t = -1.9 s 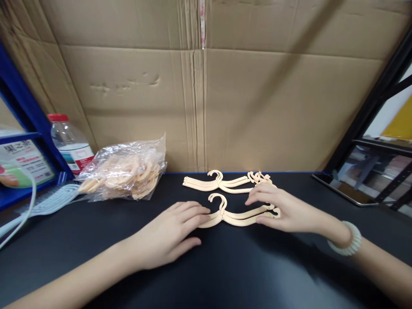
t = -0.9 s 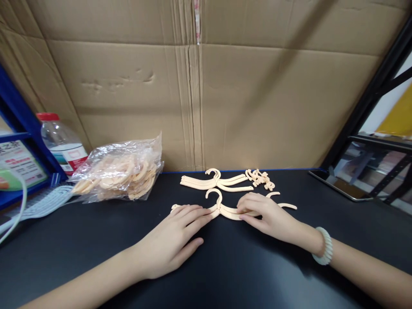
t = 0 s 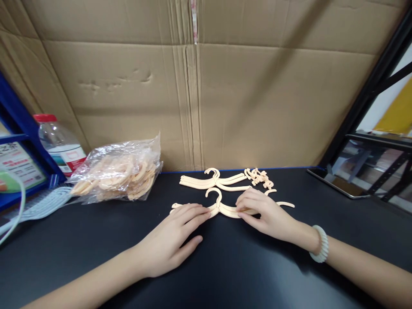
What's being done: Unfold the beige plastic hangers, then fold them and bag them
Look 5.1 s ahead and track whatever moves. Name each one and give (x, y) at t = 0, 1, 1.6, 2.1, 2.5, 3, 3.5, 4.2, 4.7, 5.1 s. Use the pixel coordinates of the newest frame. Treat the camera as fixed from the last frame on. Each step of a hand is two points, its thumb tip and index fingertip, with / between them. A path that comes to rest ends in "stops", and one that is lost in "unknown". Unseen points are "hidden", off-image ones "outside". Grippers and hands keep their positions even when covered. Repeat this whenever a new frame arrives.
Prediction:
beige plastic hanger: (216, 182) (216, 182) (216, 182) (216, 182) (216, 182) (215, 182) (216, 181) (214, 169) (209, 183) (211, 184)
small beige hanger end piece: hidden hidden hidden hidden hidden hidden (257, 176) (263, 171) (262, 163) (263, 162)
left hand: (198, 236)/(217, 217) (195, 233)/(211, 227) (195, 233)/(208, 229) (196, 231)/(211, 222) (187, 197)/(192, 184) (193, 189)/(199, 186) (200, 186)/(201, 187) (201, 179)/(199, 181) (196, 201)/(194, 202) (196, 202)/(195, 203)
right hand: (241, 212)/(239, 216) (239, 219)/(237, 225) (239, 220)/(236, 225) (239, 219)/(235, 225) (257, 180)/(255, 183) (263, 182)/(256, 178) (262, 180)/(255, 180) (271, 169)/(265, 172) (272, 162)/(273, 162) (265, 176)/(263, 162)

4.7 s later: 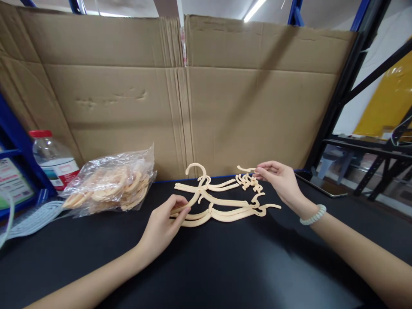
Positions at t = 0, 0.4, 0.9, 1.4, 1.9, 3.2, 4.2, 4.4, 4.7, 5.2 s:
beige plastic hanger: (201, 190) (202, 190) (200, 190) (198, 193) (199, 195) (200, 198) (200, 191) (198, 189) (191, 187) (208, 202)
small beige hanger end piece: (248, 169) (249, 168) (253, 179) (251, 182) (248, 184) (248, 183) (252, 178) (254, 178) (255, 175) (259, 196)
left hand: (188, 207)/(186, 208) (188, 209)/(187, 210) (188, 208)/(189, 204) (187, 208)/(190, 205) (187, 208)/(189, 206) (186, 210)/(189, 208) (187, 209)/(190, 206) (187, 209)/(189, 205) (184, 205)/(185, 202) (184, 216)/(191, 214)
right hand: (256, 168)/(258, 168) (251, 181)/(250, 168) (244, 189)/(246, 187) (243, 192)/(247, 195) (242, 194)/(247, 196) (237, 201)/(244, 198) (238, 196)/(247, 193) (239, 192)/(247, 191) (243, 186)/(242, 182) (261, 193)/(258, 192)

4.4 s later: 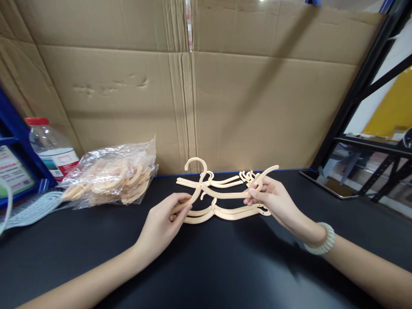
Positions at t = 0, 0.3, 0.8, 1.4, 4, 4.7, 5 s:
beige plastic hanger: (201, 185) (194, 182) (211, 198) (215, 207) (213, 200) stops
small beige hanger end piece: (263, 176) (264, 173) (265, 194) (263, 196) hidden hidden hidden
left hand: (189, 205)/(192, 201) (187, 201)/(187, 198) (186, 213)/(193, 211) (190, 228)/(190, 235) unknown
right hand: (246, 190)/(253, 189) (250, 184)/(249, 179) (268, 192)/(265, 190) (273, 211)/(275, 208) (254, 186)/(251, 184) (243, 213)/(244, 210) (239, 210)/(235, 203)

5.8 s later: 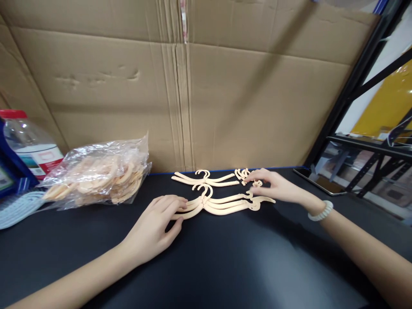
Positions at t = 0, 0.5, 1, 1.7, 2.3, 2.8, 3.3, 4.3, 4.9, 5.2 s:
beige plastic hanger: (205, 182) (205, 182) (205, 182) (205, 182) (205, 182) (206, 183) (206, 175) (201, 189) (201, 193) (198, 190)
small beige hanger end piece: hidden hidden hidden hidden hidden hidden hidden (245, 180) (259, 171) (243, 169)
left hand: (178, 218)/(188, 211) (179, 219)/(190, 212) (179, 219)/(190, 212) (180, 213)/(186, 211) (180, 188)/(184, 184) (192, 184)/(193, 176) (192, 180)/(192, 173) (183, 212)/(187, 209) stops
right hand: (251, 190)/(246, 182) (252, 212)/(249, 200) (260, 208)/(260, 204) (253, 186)/(253, 189) (247, 176)/(243, 179) (241, 181)/(236, 184) (231, 180)/(230, 182) (248, 181)/(242, 183) (266, 162)/(262, 163) (258, 171)/(254, 174)

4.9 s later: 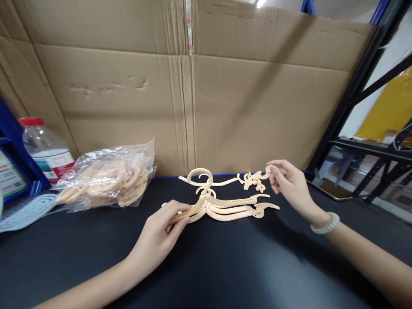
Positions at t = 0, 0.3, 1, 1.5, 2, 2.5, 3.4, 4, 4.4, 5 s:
beige plastic hanger: (205, 197) (203, 194) (205, 195) (207, 200) (210, 203) (201, 187) (210, 209) (213, 206) stops
small beige hanger end piece: (263, 175) (246, 173) (259, 173) (258, 182) (256, 182) (263, 177) (264, 207) (266, 203) stops
left hand: (187, 216)/(192, 213) (188, 215)/(191, 213) (188, 215)/(192, 212) (188, 216)/(193, 212) (188, 218)/(194, 213) (186, 211)/(189, 205) (180, 228)/(177, 237) (183, 231)/(187, 207) (185, 226)/(192, 204) (194, 247)/(204, 252)
right hand: (269, 166)/(266, 167) (262, 175)/(258, 178) (253, 188)/(254, 188) (254, 193)/(255, 199) (250, 198)/(258, 201) (254, 190)/(251, 184) (266, 214)/(269, 212) (238, 231)/(228, 204) (241, 226)/(230, 202) (240, 237)/(240, 243)

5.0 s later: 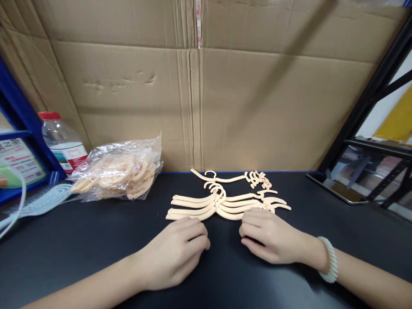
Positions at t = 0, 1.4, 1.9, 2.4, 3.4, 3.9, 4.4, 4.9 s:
beige plastic hanger: (214, 179) (214, 179) (214, 179) (214, 179) (215, 178) (218, 174) (208, 187) (212, 199)
small beige hanger end piece: hidden (265, 181) (264, 180) (266, 174) (273, 164) (294, 172) (279, 181) (269, 186)
left hand: (198, 242)/(208, 247) (200, 243)/(208, 253) (200, 244)/(208, 253) (192, 218)/(200, 222) (211, 178)/(213, 172) (204, 181)/(202, 181) (192, 210)/(198, 205) (193, 211)/(201, 205)
right hand: (245, 235)/(245, 241) (273, 179)/(269, 177) (269, 184)/(262, 181) (276, 170)/(270, 171) (273, 175)/(272, 166) (272, 177)/(272, 174) (260, 193)/(262, 195) (260, 197)/(260, 201)

